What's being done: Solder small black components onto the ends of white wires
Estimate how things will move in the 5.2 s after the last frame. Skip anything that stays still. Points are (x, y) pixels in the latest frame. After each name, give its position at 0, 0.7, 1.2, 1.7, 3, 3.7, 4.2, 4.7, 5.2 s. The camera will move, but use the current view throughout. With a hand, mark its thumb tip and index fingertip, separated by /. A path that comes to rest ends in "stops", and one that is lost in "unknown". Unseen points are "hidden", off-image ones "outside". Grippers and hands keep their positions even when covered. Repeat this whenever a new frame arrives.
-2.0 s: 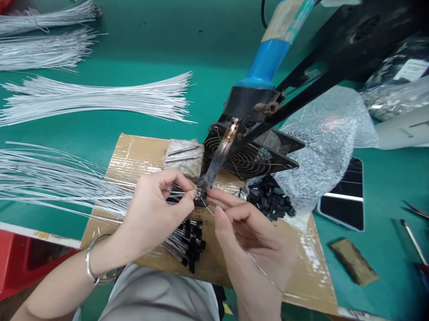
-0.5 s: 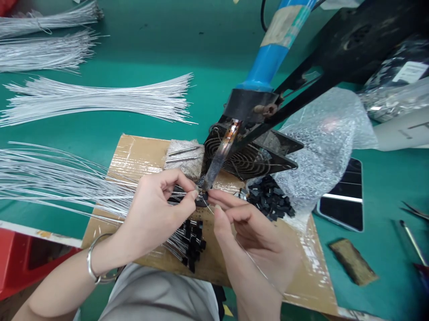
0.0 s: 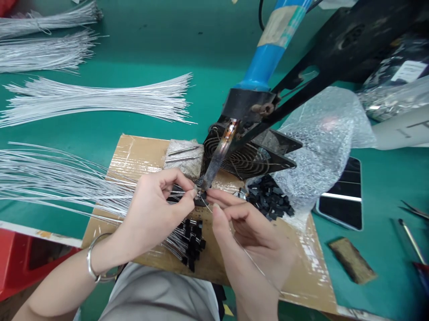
right hand: (213, 207)/(215, 225) (213, 206)/(215, 224) (213, 206)/(215, 224) (213, 205)/(214, 224) (211, 205)/(212, 220) (211, 205)/(212, 220) stops

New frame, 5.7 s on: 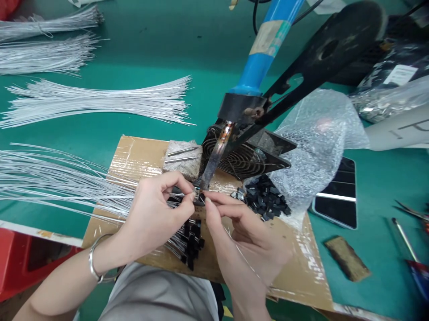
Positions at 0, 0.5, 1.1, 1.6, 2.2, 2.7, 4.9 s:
white wire end with small metal connector: (195, 194) (194, 195) (188, 211) (188, 219) (186, 224) hidden (87, 172)
thin silver solder wire: (238, 248) (238, 249) (237, 256) (232, 256) (233, 266) (300, 244) (232, 255)
left hand: (191, 196)/(192, 201) (190, 196)/(190, 203) (181, 208)/(182, 216) (179, 215)/(179, 226) (178, 222)/(178, 232) (136, 144)/(143, 143) (88, 182)/(90, 182)
right hand: (207, 204)/(207, 217) (209, 207)/(209, 220) (211, 213)/(210, 225) (201, 213)/(195, 228) (201, 222)/(194, 240) (304, 225)/(288, 243) (257, 276)/(229, 270)

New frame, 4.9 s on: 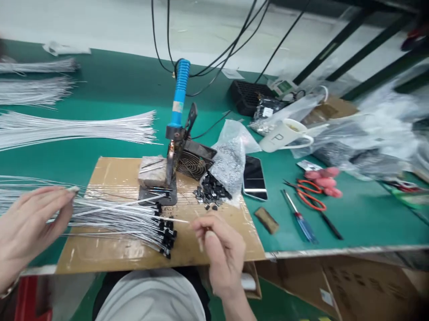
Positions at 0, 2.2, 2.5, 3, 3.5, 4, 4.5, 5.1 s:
white wire end with small metal connector: (72, 189) (147, 223) (157, 223) (161, 230) (162, 230) (160, 222) (161, 223) (161, 226)
thin silver solder wire: (191, 223) (299, 228) (200, 230) (185, 237) (187, 241) (187, 233) (188, 234) (189, 230)
left hand: (72, 199)/(75, 196) (147, 224)/(145, 226) (157, 221)/(157, 231) (157, 229)/(160, 239) (159, 229)/(157, 240) (158, 222)/(156, 231) (156, 224)/(156, 234) (157, 225)/(155, 237)
right hand: (203, 228)/(191, 236) (321, 219)/(282, 225) (204, 220)/(189, 236) (164, 229)/(164, 243) (168, 227)/(165, 243) (166, 223)/(161, 223) (164, 223)/(161, 226) (165, 222)/(163, 231)

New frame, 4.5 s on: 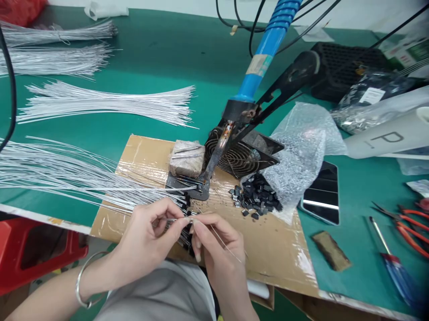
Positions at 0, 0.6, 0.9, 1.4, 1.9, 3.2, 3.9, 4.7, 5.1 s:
white wire end with small metal connector: (190, 219) (189, 222) (190, 221) (192, 218) (190, 215) (192, 217) (193, 216) (188, 207) (188, 209)
thin silver solder wire: (225, 243) (225, 239) (226, 240) (226, 248) (227, 247) (231, 245) (231, 243) (285, 260) (293, 257)
small black component: hidden hidden hidden hidden hidden (246, 213) (246, 213) (247, 213) (262, 213)
left hand: (183, 218)/(182, 228) (185, 220)/(181, 232) (185, 219)/(182, 230) (190, 217)/(184, 227) (188, 213)/(182, 223) (184, 216)/(185, 226) (184, 217)/(185, 225) (182, 208)/(184, 211) (185, 208)/(186, 214)
right hand: (195, 222)/(190, 224) (195, 221)/(191, 228) (198, 221)/(193, 227) (199, 219)/(191, 218) (200, 220)/(191, 217) (198, 220)/(194, 226) (201, 219)/(195, 222) (256, 215)/(256, 212) (263, 213)/(264, 211)

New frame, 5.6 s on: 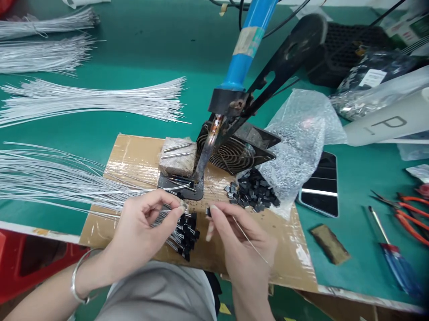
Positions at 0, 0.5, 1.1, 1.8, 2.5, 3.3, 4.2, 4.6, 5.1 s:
white wire end with small metal connector: (184, 207) (190, 205) (190, 205) (190, 206) (190, 202) (191, 190) (191, 181) stops
thin silver solder wire: (250, 243) (235, 235) (233, 237) (233, 238) (237, 249) (228, 233) (232, 226) stops
small black component: (208, 211) (196, 204) (197, 203) (196, 205) (195, 202) (197, 188) (197, 181) stops
left hand: (178, 208)/(178, 214) (186, 205)/(186, 213) (184, 204)/(186, 211) (186, 205)/(187, 213) (189, 204)/(188, 210) (187, 191)/(187, 198) (190, 184)/(189, 188) stops
right hand: (211, 207)/(208, 207) (198, 203)/(195, 204) (198, 204)/(195, 204) (198, 205)/(194, 207) (222, 205)/(203, 193) (211, 204)/(212, 218) (210, 197)/(213, 212) stops

